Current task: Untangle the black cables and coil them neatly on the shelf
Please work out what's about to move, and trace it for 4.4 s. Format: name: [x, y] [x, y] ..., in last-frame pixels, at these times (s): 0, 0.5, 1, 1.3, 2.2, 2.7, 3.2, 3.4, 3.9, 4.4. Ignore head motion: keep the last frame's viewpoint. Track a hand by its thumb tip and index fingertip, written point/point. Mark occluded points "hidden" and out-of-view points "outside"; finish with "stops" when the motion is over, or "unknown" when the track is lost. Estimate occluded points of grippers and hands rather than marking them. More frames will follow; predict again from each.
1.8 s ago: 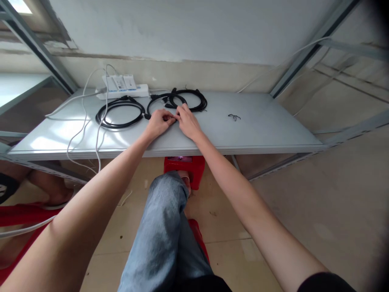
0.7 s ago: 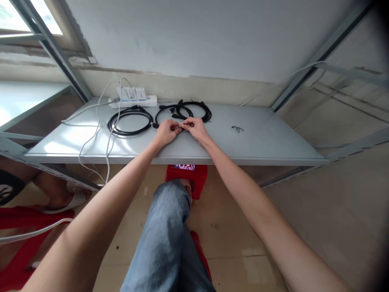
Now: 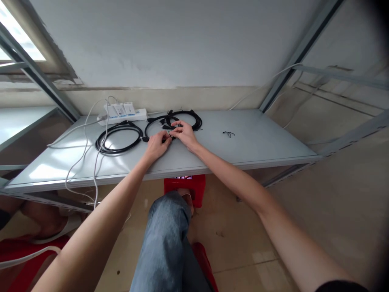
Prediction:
right hand: [168, 133]/[172, 126] [172, 133]/[174, 126] [166, 135]/[171, 133] [166, 137]/[171, 135] [168, 134]/[167, 128] [166, 135]/[168, 127] [169, 134]/[168, 130] [169, 134]/[168, 130] [167, 134]/[167, 120] [167, 133]/[171, 117]

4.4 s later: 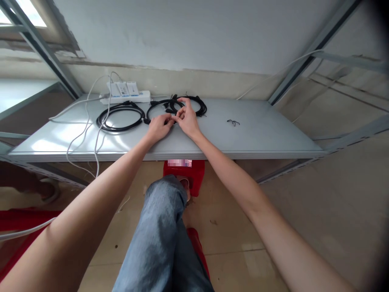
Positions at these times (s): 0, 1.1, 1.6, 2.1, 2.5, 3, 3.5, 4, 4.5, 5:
right hand: [169, 115]/[175, 99] [170, 112]/[175, 105] [169, 112]/[173, 109] [166, 114]/[171, 111] [172, 114]/[172, 105] [175, 117]/[171, 104] [175, 117]/[171, 104] [176, 118]/[171, 117] [172, 119]/[173, 120] [175, 123]/[174, 125]

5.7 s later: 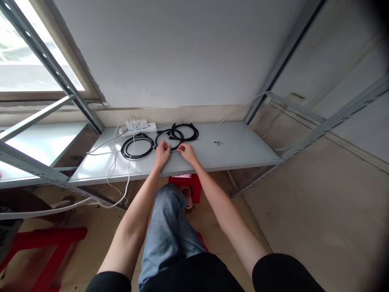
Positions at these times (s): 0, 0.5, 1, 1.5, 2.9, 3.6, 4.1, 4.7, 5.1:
black twist tie: [174, 149] [174, 149] [179, 147] [181, 148] [219, 143] stops
right hand: [177, 150]/[178, 151] [176, 150]/[178, 151] [182, 146]/[183, 149] [185, 147]/[184, 149] [191, 134]/[187, 132] [181, 131]/[181, 133] stops

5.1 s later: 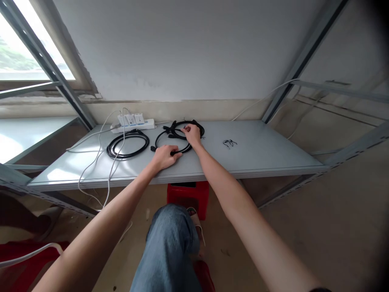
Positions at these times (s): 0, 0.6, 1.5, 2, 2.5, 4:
right hand: [182, 129]/[184, 131] [184, 128]/[184, 130] [187, 129]/[184, 132] [187, 127]/[185, 131] [187, 118]/[183, 124] [192, 128]/[188, 128]

